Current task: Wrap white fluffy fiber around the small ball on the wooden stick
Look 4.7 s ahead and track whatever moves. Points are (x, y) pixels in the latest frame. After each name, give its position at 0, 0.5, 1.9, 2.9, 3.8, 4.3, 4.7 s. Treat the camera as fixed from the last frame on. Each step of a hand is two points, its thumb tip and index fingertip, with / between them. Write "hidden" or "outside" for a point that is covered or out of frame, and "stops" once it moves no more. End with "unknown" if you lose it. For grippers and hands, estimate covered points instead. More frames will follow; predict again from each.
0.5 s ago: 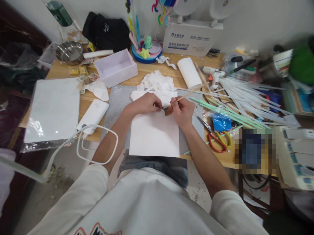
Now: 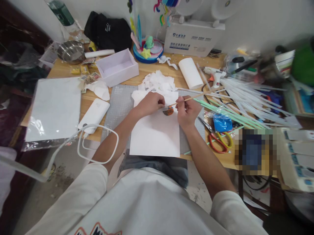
left hand: (162, 106)/(164, 108) (163, 106)/(163, 108) (136, 84)/(137, 84) (142, 74)/(140, 75) (148, 80)/(148, 80) (149, 82)/(149, 81) (158, 97)/(159, 92)
right hand: (179, 97)/(175, 104) (170, 101)/(168, 108) (179, 96)/(175, 105) (176, 97)/(174, 106) (174, 97)/(171, 104) (173, 99)/(171, 108) (174, 98)/(171, 104)

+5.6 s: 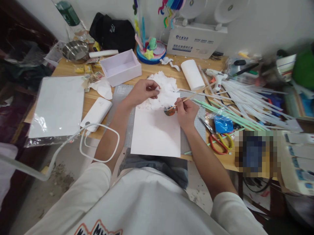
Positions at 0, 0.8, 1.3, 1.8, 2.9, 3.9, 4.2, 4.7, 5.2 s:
thin wooden stick: (184, 101) (182, 101) (190, 86) (197, 84) (183, 101) (185, 103) (187, 107) (181, 105) (180, 105)
small white fiber tuft: hidden (145, 78) (170, 95) (168, 97) (164, 107) (166, 106) (166, 106) hidden hidden
left hand: (160, 93)/(158, 92) (146, 79)/(144, 79) (176, 100)/(169, 99) (169, 98)/(165, 98) (162, 112)/(163, 111) (163, 107)/(165, 108) stops
right hand: (178, 98)/(175, 105) (177, 99)/(174, 107) (179, 97)/(176, 98) (190, 92)/(180, 98) (179, 97)/(176, 104) (181, 99)/(176, 104) (179, 103)/(175, 110) (173, 104)/(171, 109) (172, 104)/(171, 109)

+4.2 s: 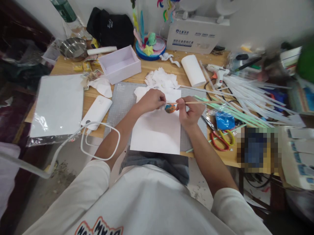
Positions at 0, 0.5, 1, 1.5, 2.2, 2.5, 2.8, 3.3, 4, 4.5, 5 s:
thin wooden stick: (188, 103) (182, 101) (181, 102) (179, 101) (147, 89) (156, 85) (187, 89) (184, 99) stops
left hand: (163, 104)/(165, 106) (164, 104)/(165, 106) (164, 104)/(165, 106) (163, 104)/(165, 106) (142, 79)/(149, 78) (144, 79)/(150, 79) (147, 79)/(151, 79) (147, 80)/(151, 80) (143, 82)/(145, 83) (136, 92)/(139, 89) (141, 85)/(142, 79)
right hand: (180, 99)/(176, 107) (174, 100)/(172, 106) (173, 101)/(172, 106) (170, 100)/(169, 105) (150, 98)/(159, 103) (153, 96)/(165, 101) (182, 85)/(180, 94) (179, 95)/(177, 102) stops

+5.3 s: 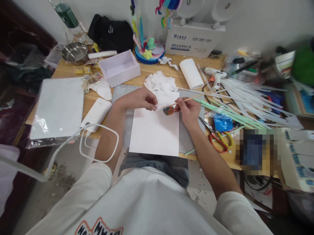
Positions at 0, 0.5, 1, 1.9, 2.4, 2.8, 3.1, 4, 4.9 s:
thin wooden stick: (182, 102) (181, 102) (183, 108) (151, 99) (144, 109) (193, 94) (192, 98) (184, 103) (184, 103)
left hand: (155, 111)/(155, 109) (161, 111)/(163, 112) (160, 108)/(163, 110) (155, 110)/(158, 109) (152, 109)/(155, 110) (152, 88)/(153, 91) (144, 78)/(144, 76) (157, 112)/(156, 112) (162, 110)/(163, 112)
right hand: (178, 97)/(176, 103) (177, 97)/(176, 103) (173, 105)/(172, 113) (153, 104)/(157, 110) (151, 110)/(154, 113) (192, 87)/(185, 96) (199, 88)/(190, 98) (182, 98)/(179, 105) (183, 99)/(178, 105)

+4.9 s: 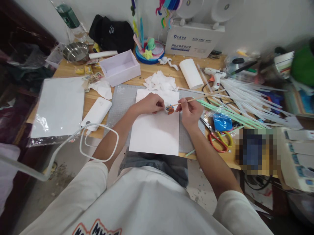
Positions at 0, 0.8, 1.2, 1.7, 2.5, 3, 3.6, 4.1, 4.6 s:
thin wooden stick: (184, 102) (183, 110) (176, 111) (157, 88) (186, 100) stops
left hand: (162, 110)/(163, 112) (162, 110)/(162, 112) (161, 109)/(163, 111) (158, 108)/(160, 108) (140, 78)/(141, 77) (148, 89)/(147, 88) (148, 85)/(149, 82) (171, 95)/(168, 94) (173, 96)/(169, 96)
right hand: (183, 99)/(178, 104) (169, 108)/(168, 112) (165, 110)/(165, 113) (157, 98)/(164, 107) (189, 91)/(183, 101) (187, 93)/(182, 101) unknown

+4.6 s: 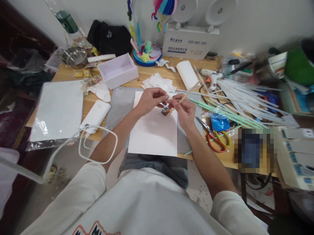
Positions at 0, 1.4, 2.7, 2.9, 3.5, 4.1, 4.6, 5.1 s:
thin wooden stick: (183, 99) (187, 103) (156, 104) (176, 101) (177, 102) (180, 101) (192, 98) (170, 129)
small white fiber tuft: (168, 99) (164, 108) hidden hidden hidden hidden hidden hidden
left hand: (171, 98)/(167, 97) (161, 112)/(163, 113) (158, 96)/(159, 98) (159, 100)/(159, 101) (159, 110)/(163, 108) (159, 111)/(162, 111) (175, 134)/(174, 118) (163, 124)/(164, 110)
right hand: (174, 101)/(168, 102) (177, 101)/(174, 109) (155, 107)/(160, 114) (171, 98)/(170, 107) (172, 98)/(170, 106) (181, 94)/(176, 102) (191, 91)/(184, 96) (167, 128)/(164, 120)

